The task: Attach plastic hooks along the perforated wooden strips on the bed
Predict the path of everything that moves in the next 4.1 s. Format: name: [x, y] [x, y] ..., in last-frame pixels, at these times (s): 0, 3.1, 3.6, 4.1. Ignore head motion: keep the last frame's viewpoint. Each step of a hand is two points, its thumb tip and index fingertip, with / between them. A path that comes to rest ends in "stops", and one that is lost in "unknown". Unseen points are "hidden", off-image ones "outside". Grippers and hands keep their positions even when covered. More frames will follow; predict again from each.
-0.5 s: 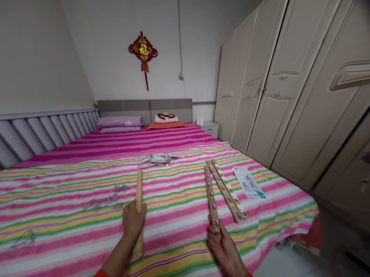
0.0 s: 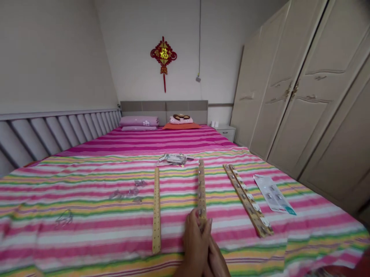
perforated wooden strip: [202, 194] hidden [166, 205] [166, 205]
left hand: [208, 221]/[201, 211] [107, 187]/[110, 192] [111, 199]/[107, 194] [129, 207]/[127, 200]

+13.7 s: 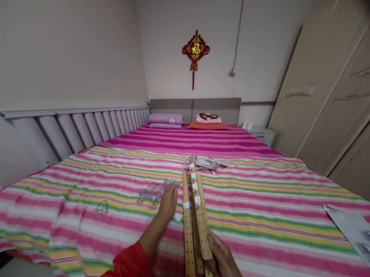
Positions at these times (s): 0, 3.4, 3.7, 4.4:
perforated wooden strip: [199, 210] hidden [219, 232] [223, 238]
left hand: [179, 188]/[182, 189] [184, 209]/[185, 204] [190, 239]/[188, 229] [195, 258]/[200, 245]

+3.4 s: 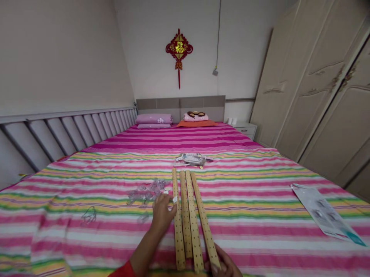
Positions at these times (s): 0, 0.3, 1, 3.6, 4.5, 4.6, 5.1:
white plastic hook: hidden hidden hidden [171, 214] [168, 213] [168, 213] [186, 229]
left hand: [173, 204]/[174, 200] [179, 230]/[178, 222] [186, 247]/[190, 235] [176, 221]/[184, 255] [163, 210]/[167, 209] [162, 211]/[166, 212] [183, 237]/[181, 240]

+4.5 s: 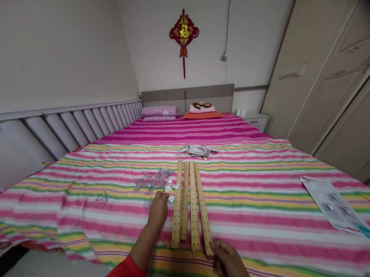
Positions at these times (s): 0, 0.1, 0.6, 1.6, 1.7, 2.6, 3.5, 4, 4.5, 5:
white plastic hook: [171, 199] [171, 199] [187, 214] [209, 236] [209, 237] [211, 241] stops
white plastic hook: hidden hidden hidden hidden hidden hidden [168, 189] [175, 188] [185, 192] [216, 228]
left hand: [166, 197]/[170, 196] [165, 198]/[169, 199] [184, 221]/[183, 223] [197, 245]/[203, 237] [197, 245]/[205, 235] [203, 244]/[212, 234] [193, 214]/[196, 210] [174, 188]/[175, 191] [182, 194]/[182, 197] [209, 228]/[213, 228]
right hand: [210, 239]/[210, 251] [214, 241]/[212, 254] [213, 241]/[212, 244] [212, 230]/[216, 241] [211, 230]/[215, 241] [209, 228]/[217, 240] unknown

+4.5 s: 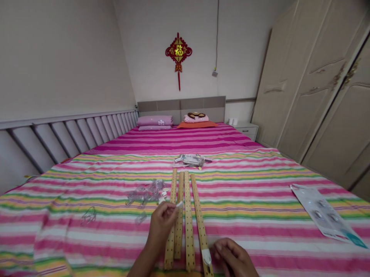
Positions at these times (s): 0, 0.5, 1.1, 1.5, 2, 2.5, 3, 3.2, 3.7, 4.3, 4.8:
white plastic hook: [179, 205] [210, 243] [207, 238] [206, 233] [204, 229] [203, 231] [202, 233] stops
left hand: [176, 207]/[176, 210] [203, 244]/[207, 244] [205, 236]/[201, 231] [207, 230]/[204, 234] [201, 227]/[199, 224] [196, 232]/[199, 230] [196, 234]/[200, 232] [197, 232]/[201, 232] [199, 233]/[206, 235] [196, 239]/[201, 238] [208, 243]/[198, 225]

